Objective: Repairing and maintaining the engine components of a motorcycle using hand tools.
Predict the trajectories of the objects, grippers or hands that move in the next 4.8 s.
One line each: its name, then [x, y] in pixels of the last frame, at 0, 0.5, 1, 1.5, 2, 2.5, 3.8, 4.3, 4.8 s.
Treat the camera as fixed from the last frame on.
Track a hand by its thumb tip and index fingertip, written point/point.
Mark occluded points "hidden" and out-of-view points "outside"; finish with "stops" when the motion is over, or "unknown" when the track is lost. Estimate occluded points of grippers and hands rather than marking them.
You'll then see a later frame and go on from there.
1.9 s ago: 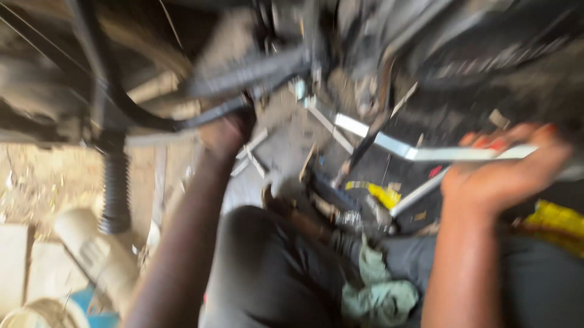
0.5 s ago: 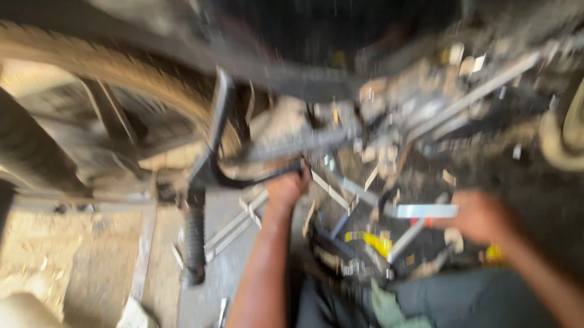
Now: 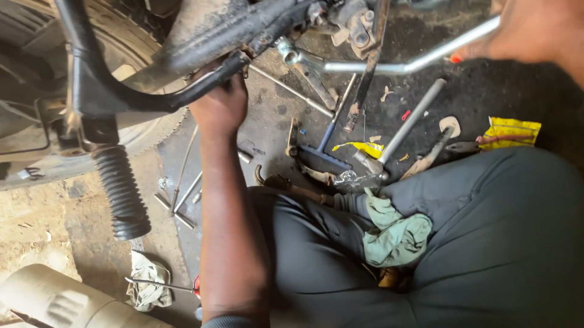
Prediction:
chrome brake pedal lever: [401, 68] [381, 95] [323, 161] [377, 95] [395, 85] [397, 71] [424, 30] [412, 46] [431, 49]
thin brake rod with spring: [186, 164] [155, 171] [118, 179] [166, 156] hidden hidden hidden hidden hidden
left hand: [237, 64]/[229, 54] [247, 58]/[241, 64] [265, 60]/[254, 57] [256, 78]/[247, 74] [239, 83]/[236, 82] [234, 82]/[228, 79] [232, 87]/[220, 86] [230, 82]/[217, 76] [221, 81]/[216, 73]
right hand: [462, 63]/[506, 39] [438, 90]/[464, 49] [368, 176]/[383, 169] [415, 110]/[436, 98] [482, 59]/[505, 33] [497, 53]/[516, 29] [559, 33]/outside [532, 27]/outside [552, 20]/outside

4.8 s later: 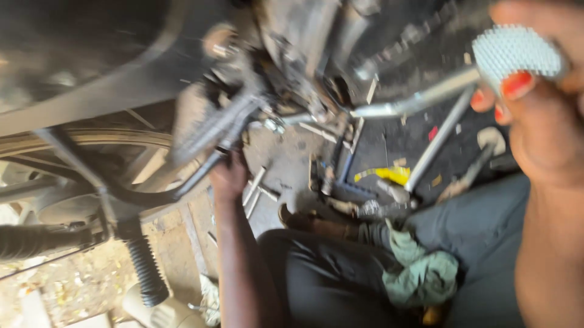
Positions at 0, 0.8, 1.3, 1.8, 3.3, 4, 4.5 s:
chrome brake pedal lever: [392, 109] [414, 115] [418, 116] [404, 117] [373, 108] [390, 144] [390, 145]
thin brake rod with spring: hidden hidden hidden hidden [223, 216] [232, 220] [237, 222]
left hand: [236, 140]/[233, 133] [234, 130]/[240, 123] [247, 133]/[253, 133] [241, 136]/[241, 137] [246, 140]/[237, 137] [263, 138]/[253, 131] [259, 128]/[252, 125]
right hand: [512, 75]/[508, 41] [478, 95]/[461, 85] [533, 85]/[481, 82] [484, 94]/[467, 82] [477, 60]/[461, 50] [484, 84]/[471, 84] [497, 81]/[486, 81]

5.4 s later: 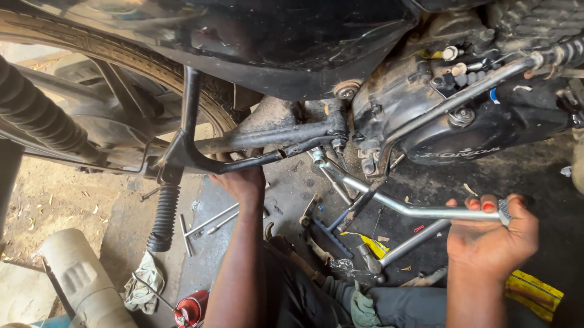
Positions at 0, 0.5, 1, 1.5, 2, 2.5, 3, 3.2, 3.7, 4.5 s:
chrome brake pedal lever: [409, 211] [417, 208] [411, 205] [422, 200] [421, 196] [424, 188] [417, 191] [417, 191] [417, 191] [412, 188]
green cloth rag: [363, 312] [363, 312] [363, 312] [363, 312] [363, 312] [363, 312] [363, 312] [352, 327] [371, 290] outside
left hand: [262, 148]/[225, 143] [263, 148]/[255, 157] [308, 152]/[312, 159] [320, 155]/[333, 166] [314, 151]/[329, 158] [315, 155]/[330, 162] [321, 170]/[327, 175] [343, 223]/[337, 220] [372, 321]/[370, 296] outside/[376, 319]
right hand: [521, 202]/[510, 202] [552, 192]/[533, 191] [528, 190]/[510, 192] [551, 187]/[529, 188] [539, 201]/[525, 186] [547, 173]/[532, 159] [433, 294]/[434, 283] outside/[359, 308] [380, 304]/[379, 277] [474, 215]/[528, 176]

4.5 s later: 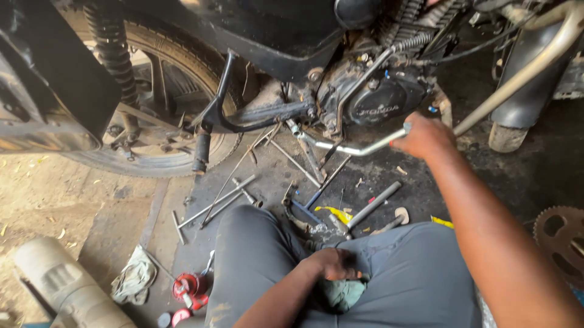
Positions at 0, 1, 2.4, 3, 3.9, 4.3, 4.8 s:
chrome brake pedal lever: [360, 152] [367, 156] [367, 157] [373, 159] [361, 180] [365, 173] [360, 183]
left hand: [360, 278]/[351, 261] [303, 139]/[304, 145] [303, 139]/[307, 144] [306, 139]/[309, 146] stops
right hand: [393, 145]/[412, 123] [382, 149]/[405, 134] [384, 152]/[408, 139] [389, 122]/[406, 137] [408, 162]/[415, 172] [410, 156]/[413, 162] [406, 171]/[405, 179]

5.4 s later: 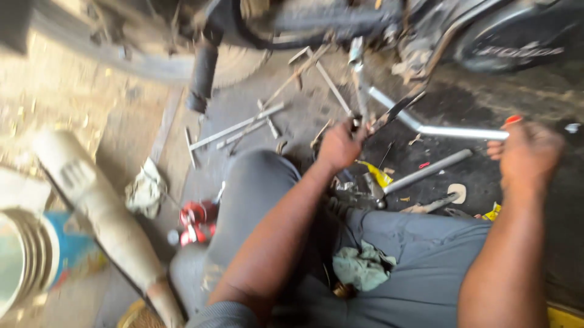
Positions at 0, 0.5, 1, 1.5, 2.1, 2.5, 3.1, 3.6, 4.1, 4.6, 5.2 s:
chrome brake pedal lever: [422, 129] [417, 130] [454, 121] [480, 135] [355, 174] [348, 179] [346, 191] [280, 184] stops
metal-handled hammer: [420, 175] [420, 175] [420, 175] [420, 175] [420, 175] [420, 175] [431, 160] [445, 174] [400, 180] [328, 189] [302, 133]
thin brake rod with spring: [274, 96] [274, 96] [274, 96] [274, 96] [236, 131] [211, 112] [212, 112] [125, 125] stops
left hand: [367, 128]/[357, 123] [383, 131]/[382, 136] [521, 161]/[563, 101] [536, 154]/[535, 145] [407, 187]/[406, 160] [414, 187]/[406, 170] [409, 196]/[405, 189] [373, 161]/[361, 149] [369, 136]/[359, 135] [358, 142]/[368, 135] [221, 88]/[194, 81]
right hand: [513, 123]/[505, 130] [516, 123]/[504, 129] [546, 115]/[529, 111] [561, 124]/[534, 129] [415, 156]/[407, 162] [407, 155]/[402, 159] [427, 190]/[423, 171] [436, 162]/[444, 172] [408, 111]/[399, 101] [391, 201]/[387, 175] [336, 144]/[341, 160]

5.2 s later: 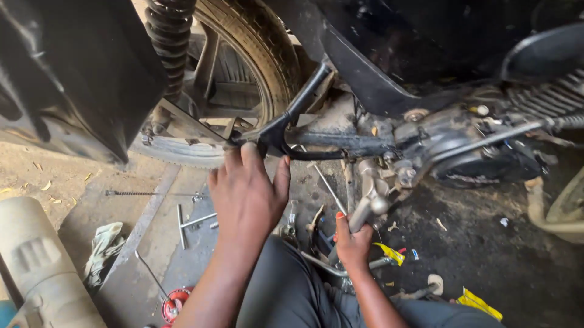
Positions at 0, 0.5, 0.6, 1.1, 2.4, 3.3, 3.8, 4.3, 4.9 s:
metal-handled hammer: [360, 217] [343, 207] [346, 205] [345, 212] [340, 195] [341, 208] [343, 213] [363, 214] [340, 204]
left hand: [286, 165]/[259, 154] [264, 164]/[242, 136] [263, 163]/[242, 135] [261, 165]/[240, 136] [259, 169]/[239, 141] [257, 168]/[238, 141] [258, 172]/[237, 141] [255, 167]/[236, 138] [255, 166]/[235, 139]
right hand: [339, 215]/[340, 230] [340, 212]/[343, 227] [341, 217]/[342, 232] [340, 223]/[342, 234] [345, 218]/[336, 228] [346, 220]/[336, 235] [345, 233]/[335, 243] [356, 220]/[352, 233] [332, 223]/[331, 231]

